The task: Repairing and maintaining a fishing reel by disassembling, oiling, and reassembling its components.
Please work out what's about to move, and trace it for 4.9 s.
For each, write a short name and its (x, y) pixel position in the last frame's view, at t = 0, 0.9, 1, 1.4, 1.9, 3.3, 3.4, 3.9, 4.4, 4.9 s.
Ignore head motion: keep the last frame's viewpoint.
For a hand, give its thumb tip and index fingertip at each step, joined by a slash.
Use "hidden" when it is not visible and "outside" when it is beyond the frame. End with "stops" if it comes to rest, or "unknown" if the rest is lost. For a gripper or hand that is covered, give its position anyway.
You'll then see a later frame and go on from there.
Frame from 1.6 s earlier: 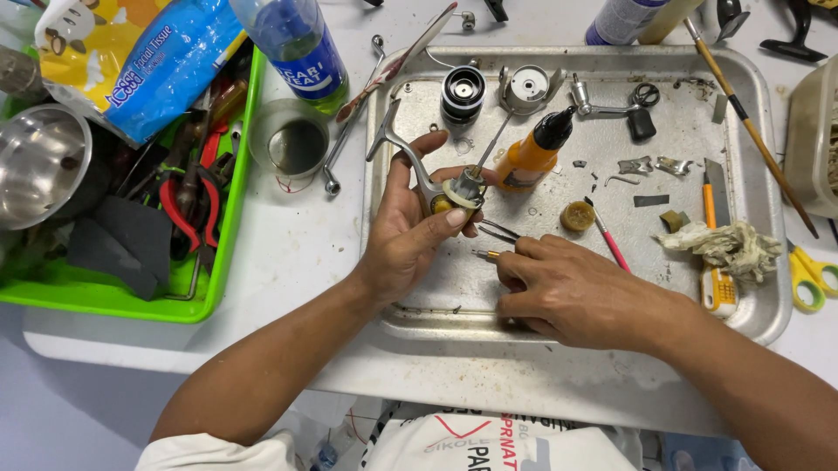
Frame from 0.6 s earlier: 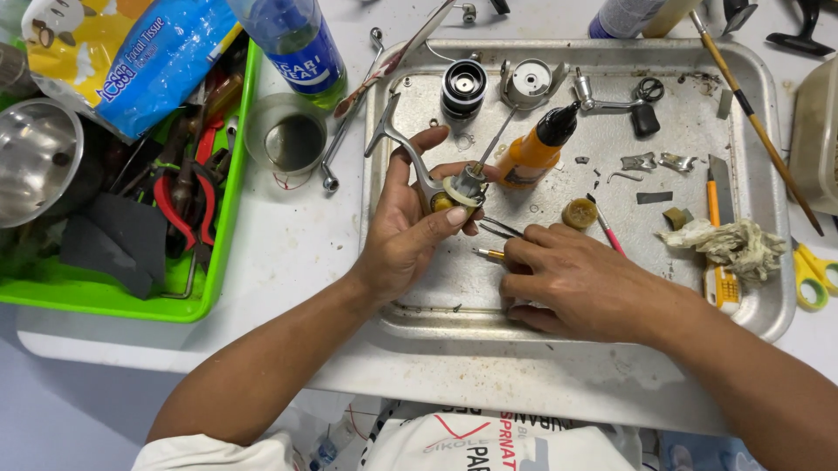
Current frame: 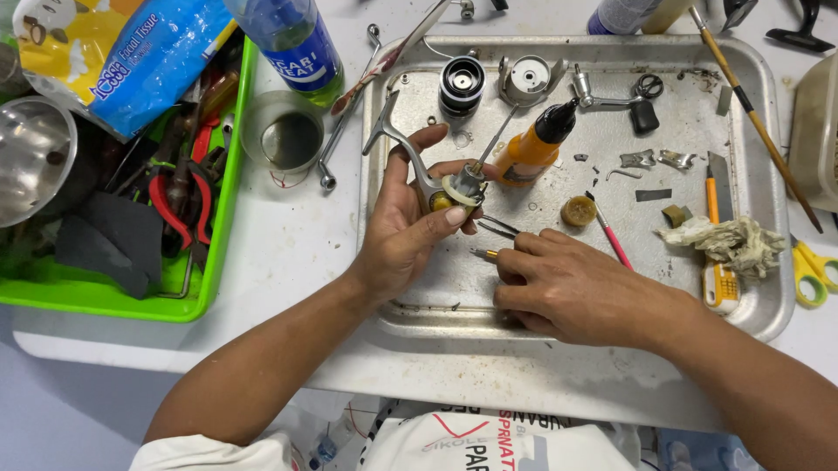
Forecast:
silver fishing reel body with shaft: (458, 191) (458, 190) (458, 190) (457, 193) (469, 204) (487, 247) (487, 247) (486, 280) stops
left hand: (459, 215)/(442, 135) (458, 214)/(443, 136) (458, 213)/(443, 136) (456, 219)/(439, 134) (468, 231)/(456, 144) (499, 279)/(482, 190) (500, 279)/(482, 189) (510, 307)/(486, 234) (508, 309)/(489, 231) (506, 305)/(488, 225)
right hand: (509, 307)/(518, 305) (516, 290)/(522, 296) (520, 283)/(524, 289) (519, 288)/(526, 279) (523, 273)/(523, 260) (516, 261)/(530, 254) (517, 260)/(534, 256) (541, 303)/(533, 293) (545, 300)/(529, 304) (544, 298)/(533, 290)

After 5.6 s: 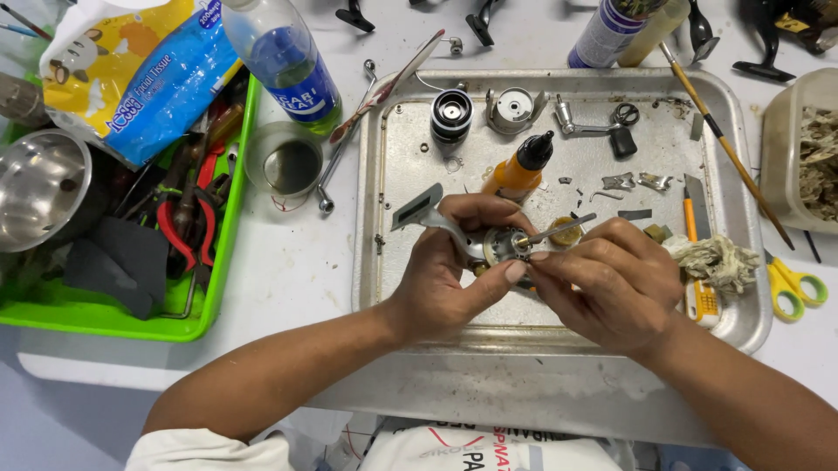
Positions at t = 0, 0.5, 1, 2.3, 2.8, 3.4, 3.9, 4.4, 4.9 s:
silver fishing reel body with shaft: (496, 247) (513, 234) (517, 243) (513, 245) (511, 257) (509, 265) (506, 273) (503, 271) (499, 265)
left hand: (520, 266)/(508, 213) (527, 254)/(521, 200) (526, 263)/(527, 210) (524, 258)/(523, 201) (524, 278)/(531, 203) (516, 286)/(543, 198) (507, 291)/(553, 200) (502, 282)/(553, 201) (495, 272)/(548, 192)
right hand: (525, 265)/(544, 257) (535, 248)/(551, 247) (532, 268)/(557, 255) (531, 265)/(552, 258) (528, 282)/(551, 269) (524, 298)/(546, 288) (522, 311)/(548, 298) (532, 307)/(552, 295) (534, 289)/(556, 275)

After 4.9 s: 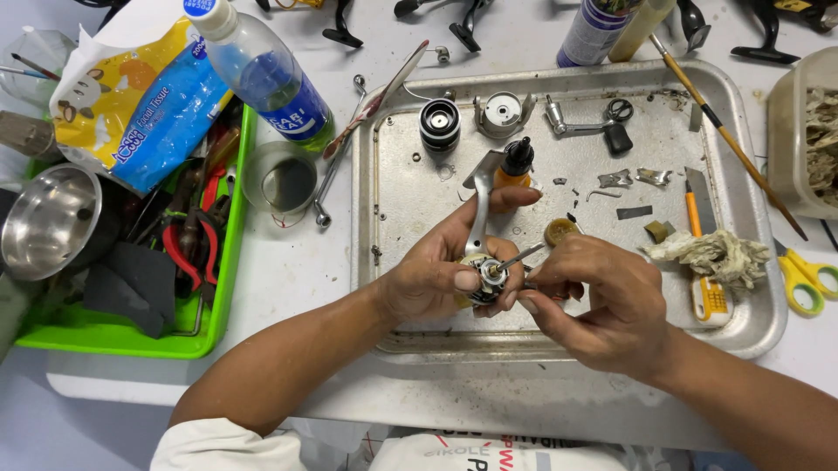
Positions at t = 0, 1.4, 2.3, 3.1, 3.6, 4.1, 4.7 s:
silver fishing reel body with shaft: (483, 273) (488, 271) (495, 266) (501, 264) (502, 258) (501, 256) (500, 250)
left hand: (474, 282)/(532, 198) (488, 288)/(532, 195) (508, 291)/(526, 218) (512, 289)/(524, 215) (514, 283)/(519, 216) (512, 277)/(513, 216) (509, 270)/(511, 203)
right hand: (520, 296)/(540, 282) (527, 297)/(536, 275) (515, 297)/(535, 288) (522, 288)/(532, 281) (525, 278)/(540, 270) (523, 277)/(536, 266) (519, 266)/(531, 261)

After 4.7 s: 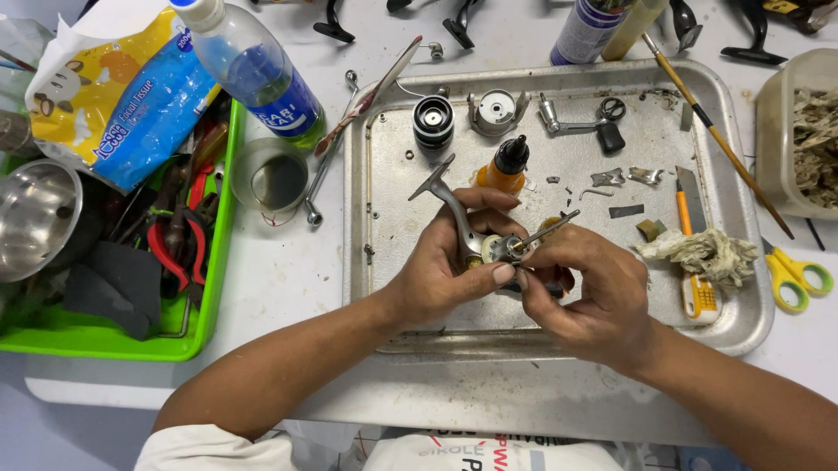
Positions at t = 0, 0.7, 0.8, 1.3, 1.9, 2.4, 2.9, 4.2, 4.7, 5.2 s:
silver fishing reel body with shaft: (496, 250) (484, 237) (475, 227) (383, 203) (357, 186) (357, 185) (345, 185) (404, 227) (427, 247) (447, 262)
small metal reel part: hidden hidden hidden hidden hidden hidden hidden (498, 269) (525, 275) (515, 286)
left hand: (505, 270)/(507, 202) (488, 239)/(495, 180) (473, 229)/(481, 168) (373, 202)/(377, 145) (345, 180)/(345, 126) (346, 181)/(349, 127) (330, 174)/(335, 117) (407, 231)/(413, 160) (440, 262)/(441, 181) (460, 288)/(458, 184)
right hand: (515, 266)/(528, 261) (532, 249)/(544, 239) (543, 233)/(547, 227) (521, 239)/(519, 226) (439, 229)/(439, 220) (437, 233)/(441, 200) (410, 240)/(395, 222) (504, 278)/(500, 271) (537, 279)/(511, 269) (531, 299)/(518, 283)

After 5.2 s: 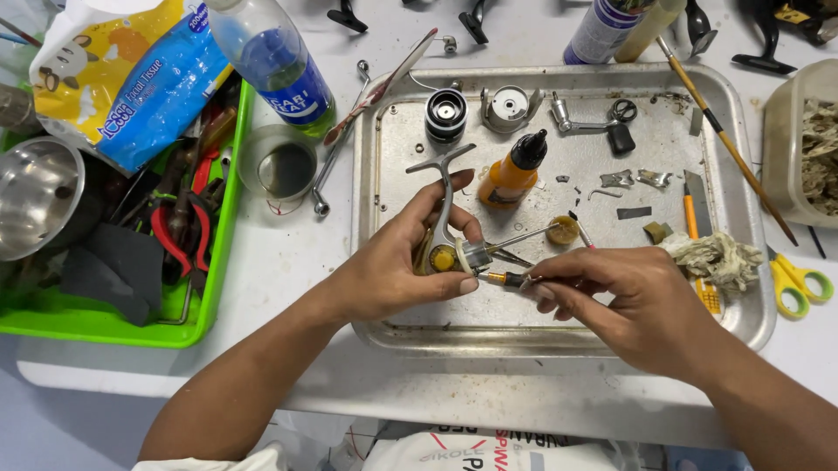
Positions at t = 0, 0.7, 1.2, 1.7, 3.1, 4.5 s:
silver fishing reel body with shaft: (460, 256) (467, 262) (468, 261) (466, 257) (465, 250) (431, 221)
small metal reel part: (526, 283) (493, 269) (493, 268) (491, 265) (494, 258) (481, 287)
left hand: (473, 282)/(473, 178) (480, 289)/(478, 190) (480, 286)/(476, 188) (478, 281)/(474, 183) (477, 274)/(462, 178) (448, 238)/(431, 154)
right hand: (542, 296)/(529, 279) (506, 277)/(501, 268) (503, 276)/(502, 260) (504, 274)/(503, 263) (507, 270)/(505, 256) (493, 295)/(478, 286)

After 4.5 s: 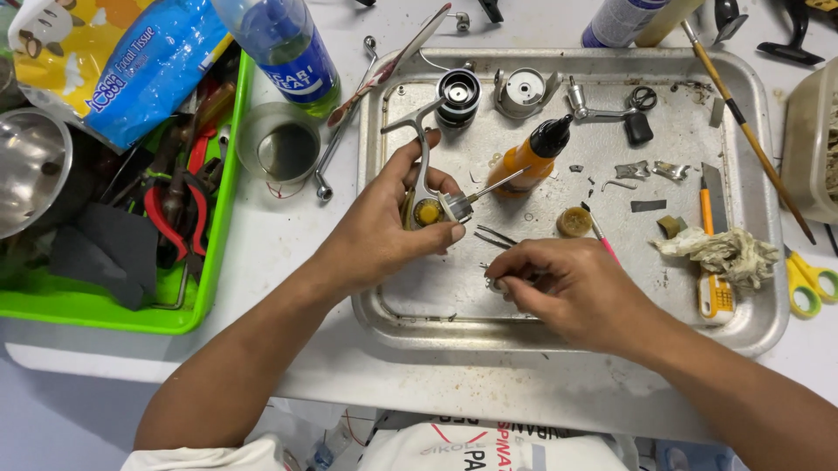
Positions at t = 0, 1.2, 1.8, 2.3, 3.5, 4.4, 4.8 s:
silver fishing reel body with shaft: (443, 209) (444, 231) (453, 268) (458, 265) (472, 256) stops
small metal reel part: (491, 279) (564, 269) (590, 276) (550, 254) (497, 241) hidden hidden
left hand: (461, 228)/(443, 138) (462, 245)/(472, 212) (465, 264)/(477, 251) (468, 256)/(481, 239) (480, 262)/(487, 230) (477, 259)/(482, 224) (475, 275)/(486, 227)
right hand: (503, 287)/(487, 278) (576, 272)/(572, 262) (609, 275)/(595, 261) (566, 249)/(538, 245) (508, 243)/(508, 230) (496, 268)/(489, 236) (489, 282)/(494, 244)

